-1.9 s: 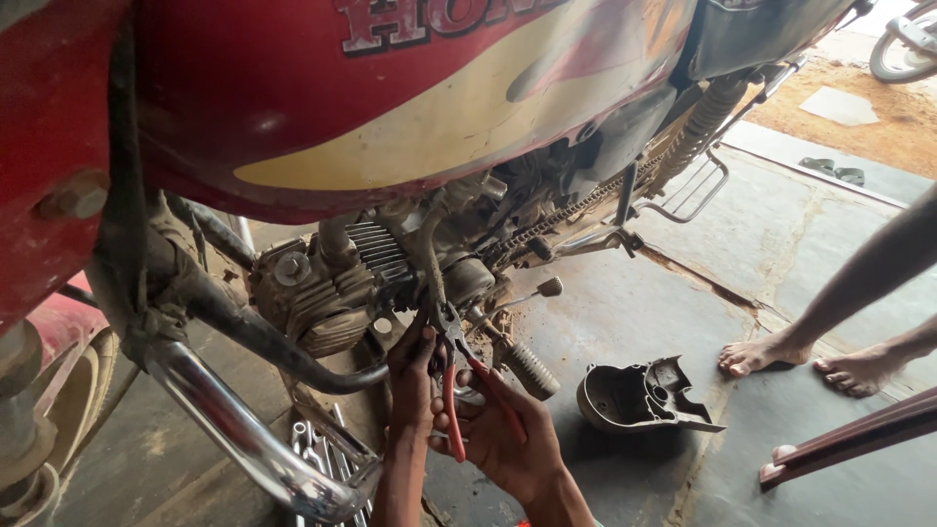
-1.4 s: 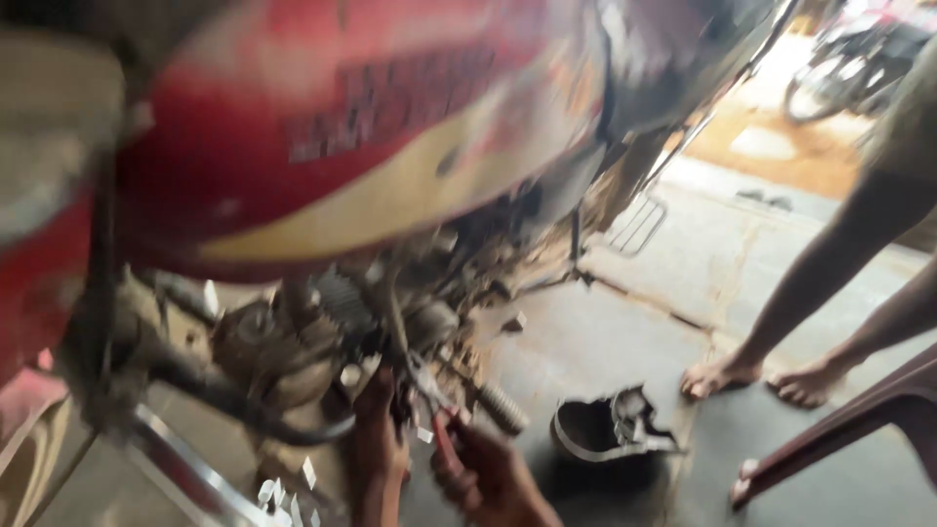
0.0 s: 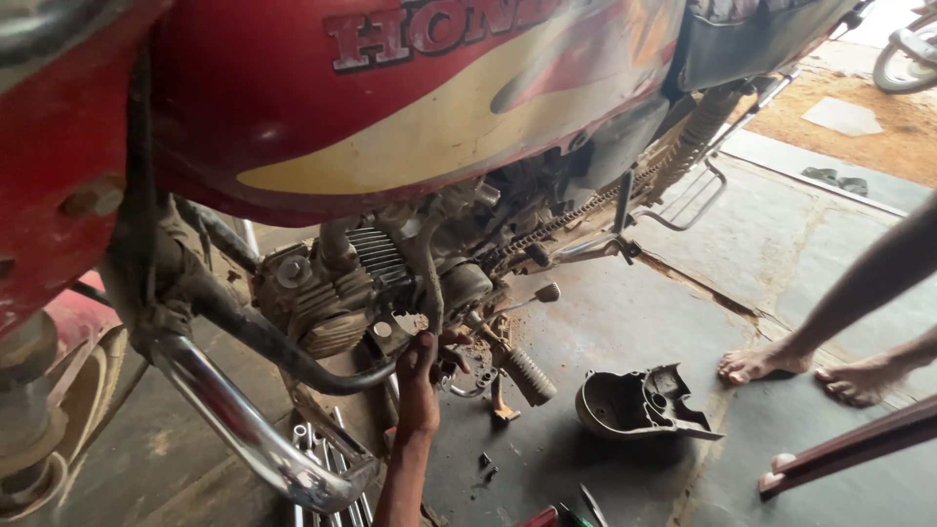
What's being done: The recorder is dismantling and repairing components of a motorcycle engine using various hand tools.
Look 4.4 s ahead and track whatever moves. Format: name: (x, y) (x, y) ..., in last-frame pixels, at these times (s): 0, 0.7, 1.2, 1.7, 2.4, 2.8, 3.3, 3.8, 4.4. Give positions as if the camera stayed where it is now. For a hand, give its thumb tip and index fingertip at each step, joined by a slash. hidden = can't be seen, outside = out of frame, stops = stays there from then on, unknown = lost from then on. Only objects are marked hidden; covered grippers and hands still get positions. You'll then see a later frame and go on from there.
curved metal pipe: (471, 391) (493, 396) (469, 374) (468, 378) (458, 383) (469, 388) (477, 396) (476, 401) (489, 410)
dusty braided rubber hose: (426, 274) (430, 273) (438, 281) (435, 276) (431, 274) (429, 270) (431, 271) (431, 277) (444, 289)
left hand: (425, 332)/(454, 335) (451, 340)/(469, 326) (438, 326)/(474, 314) (439, 314)/(457, 309) (453, 317)/(462, 316) (455, 320)/(469, 325) (466, 324)/(469, 322) (461, 327)/(472, 327) (469, 341)/(458, 339)

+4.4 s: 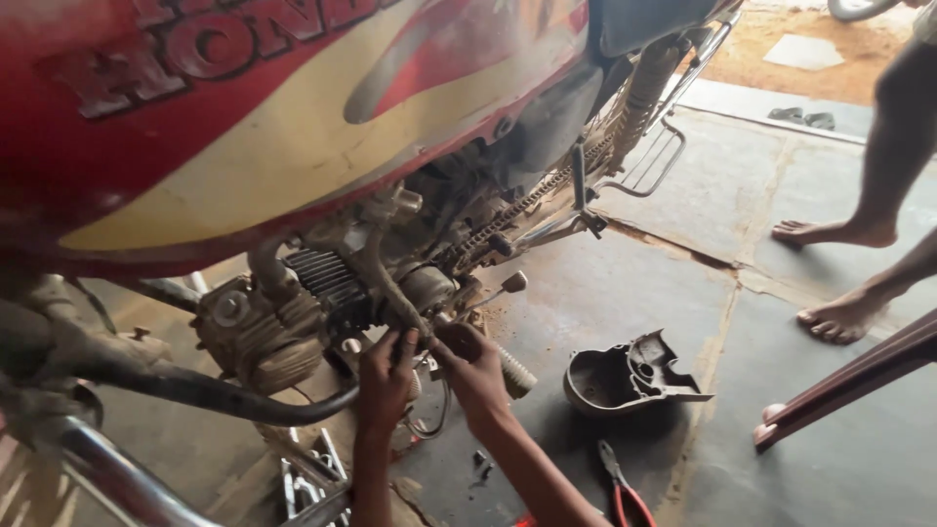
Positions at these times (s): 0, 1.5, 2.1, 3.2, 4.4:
red-handled pliers: (621, 483) (618, 487) (492, 407) (479, 371) (471, 383)
left hand: (416, 333)/(409, 332) (415, 335)/(427, 336) (416, 335)/(425, 334) (424, 333)/(428, 340) (427, 335)/(428, 346)
right hand: (434, 342)/(434, 331) (614, 506)/(635, 501) (509, 421)/(490, 410) (484, 403)/(480, 356) (472, 412)/(474, 358)

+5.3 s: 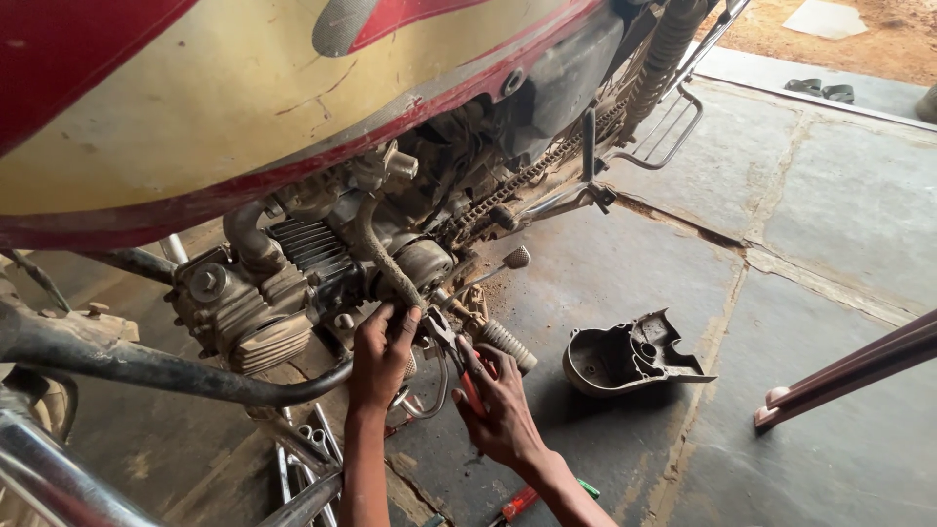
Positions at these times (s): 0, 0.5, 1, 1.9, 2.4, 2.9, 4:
red-handled pliers: (460, 363) (465, 360) (462, 352) (465, 345) (462, 338) (459, 339) (631, 439)
left hand: (417, 309)/(418, 323) (416, 310)/(421, 319) (409, 304)/(419, 314) (408, 303)/(419, 311) (424, 317)/(420, 312) (415, 308)/(421, 316) (444, 330)/(413, 320)
right hand: (456, 398)/(462, 339) (468, 386)/(465, 331) (466, 391)/(462, 345) (478, 378)/(463, 350) (476, 377)/(461, 336) (473, 375)/(462, 329) (622, 472)/(631, 431)

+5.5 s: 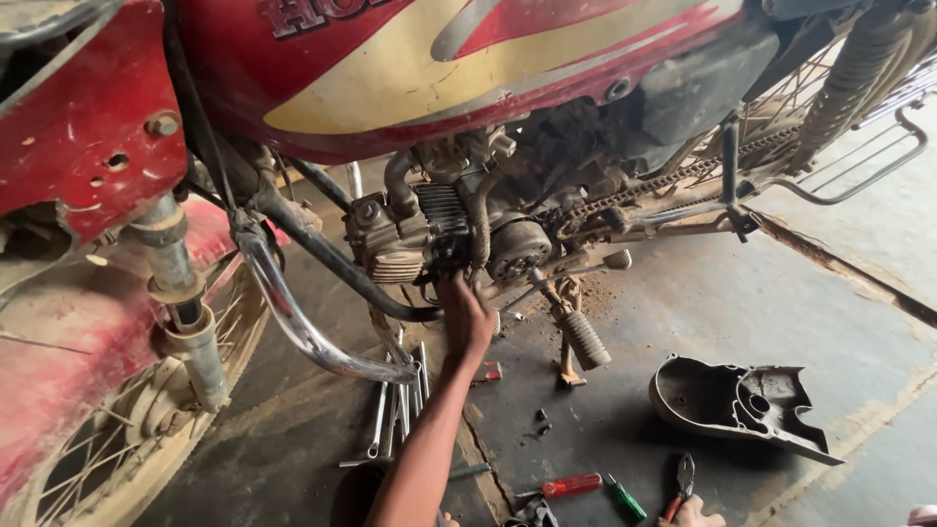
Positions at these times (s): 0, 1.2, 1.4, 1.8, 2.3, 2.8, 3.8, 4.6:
left hand: (480, 286)/(466, 271) (376, 296)/(382, 294) (370, 297)/(376, 302) (371, 300)/(378, 309) (375, 300)/(383, 302) (380, 295)/(392, 302) (384, 300)/(390, 305) (392, 295)/(394, 293)
right hand: (667, 508)/(687, 508) (497, 355)/(505, 315) (451, 297)/(473, 276) (452, 294)/(464, 278) (445, 297)/(452, 284) (448, 299)/(454, 291) (433, 298)/(440, 294) (439, 294)/(448, 280)

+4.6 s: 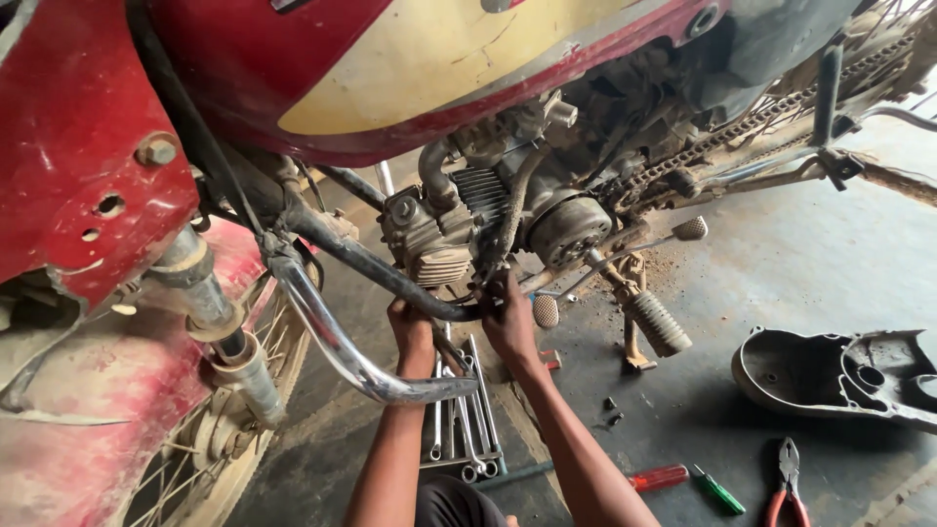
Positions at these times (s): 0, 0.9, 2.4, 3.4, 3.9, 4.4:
curved metal pipe: (460, 299) (477, 286) (479, 277) (481, 280) (466, 283) (469, 279)
left hand: (429, 295)/(430, 292) (429, 286)/(427, 293) (414, 274)/(415, 277) (422, 278)/(426, 279) (422, 278)/(425, 284) (430, 276)/(433, 280)
right hand: (479, 290)/(487, 274) (666, 454)/(677, 436) (644, 423)/(637, 420) (593, 391)/(591, 384) (489, 274)/(496, 263) (497, 271)/(505, 261)

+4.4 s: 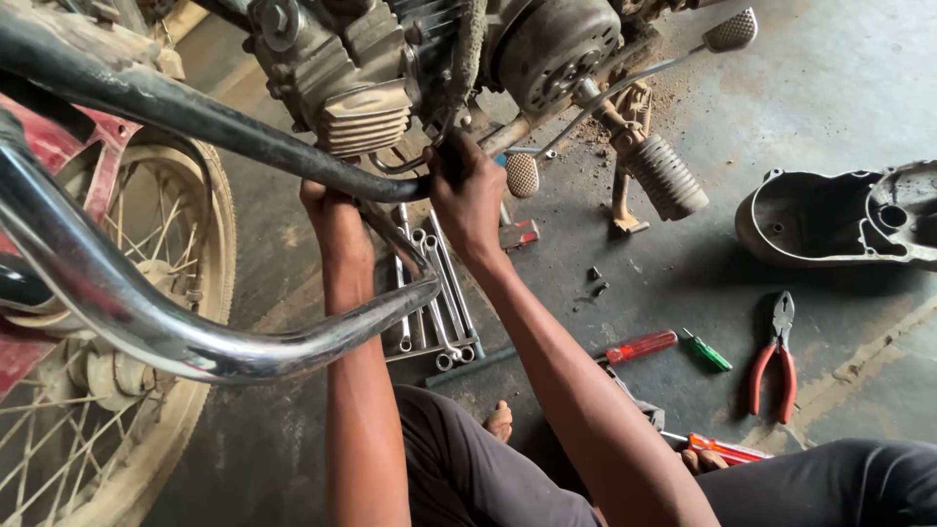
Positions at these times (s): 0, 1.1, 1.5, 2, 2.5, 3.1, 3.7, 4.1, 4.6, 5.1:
curved metal pipe: (395, 167) (404, 174) (406, 173) (405, 176) (398, 179) (401, 180) (407, 178) (404, 182) (408, 180) (416, 178)
left hand: (346, 166)/(350, 171) (304, 175)/(301, 182) (325, 176)/(314, 187) (335, 174)/(330, 179) (356, 164)/(342, 153) (341, 163)/(328, 152) (307, 173)/(301, 183) (307, 161)/(304, 159) (309, 157)/(316, 155) (297, 176)/(289, 184)
right hand: (428, 152)/(438, 138) (439, 162)/(443, 146) (430, 163)/(433, 154) (429, 164)/(433, 159) (426, 163)/(437, 164) (431, 167)/(442, 158) (435, 161)/(451, 159) (435, 164)/(454, 152) (435, 167)/(460, 141) (446, 165)/(471, 136)

